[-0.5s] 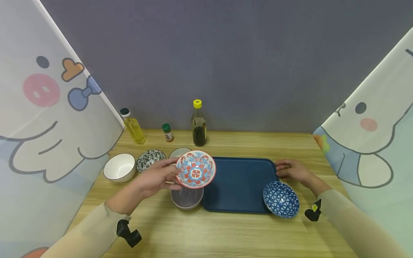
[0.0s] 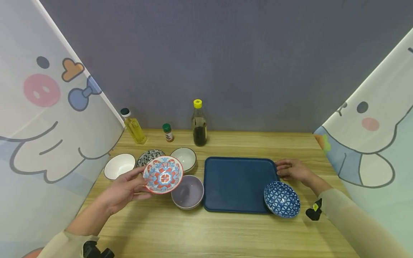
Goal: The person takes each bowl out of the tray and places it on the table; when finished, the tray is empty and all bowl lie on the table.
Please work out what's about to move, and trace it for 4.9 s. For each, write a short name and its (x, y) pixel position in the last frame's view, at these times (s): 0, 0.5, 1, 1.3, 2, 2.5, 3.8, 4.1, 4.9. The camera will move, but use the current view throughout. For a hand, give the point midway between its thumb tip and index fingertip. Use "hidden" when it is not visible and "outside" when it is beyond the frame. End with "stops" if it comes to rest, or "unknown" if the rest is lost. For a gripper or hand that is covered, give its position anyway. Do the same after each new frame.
red and light blue floral bowl: (163, 175) (153, 188) (152, 191) (152, 194) stops
left hand: (144, 175) (136, 189) (135, 195) (136, 198) (136, 200) (133, 196) (230, 161) (247, 174) (270, 195)

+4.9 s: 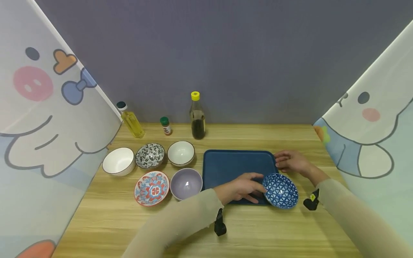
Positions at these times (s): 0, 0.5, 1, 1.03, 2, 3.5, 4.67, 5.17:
dark blue bowl with white geometric pattern: (280, 191) (280, 191) (282, 192) (282, 192) (282, 187) (207, 164) (120, 183) hidden
left hand: (268, 187) (273, 188) (275, 188) (275, 188) (273, 181) (192, 160) (99, 187) unknown

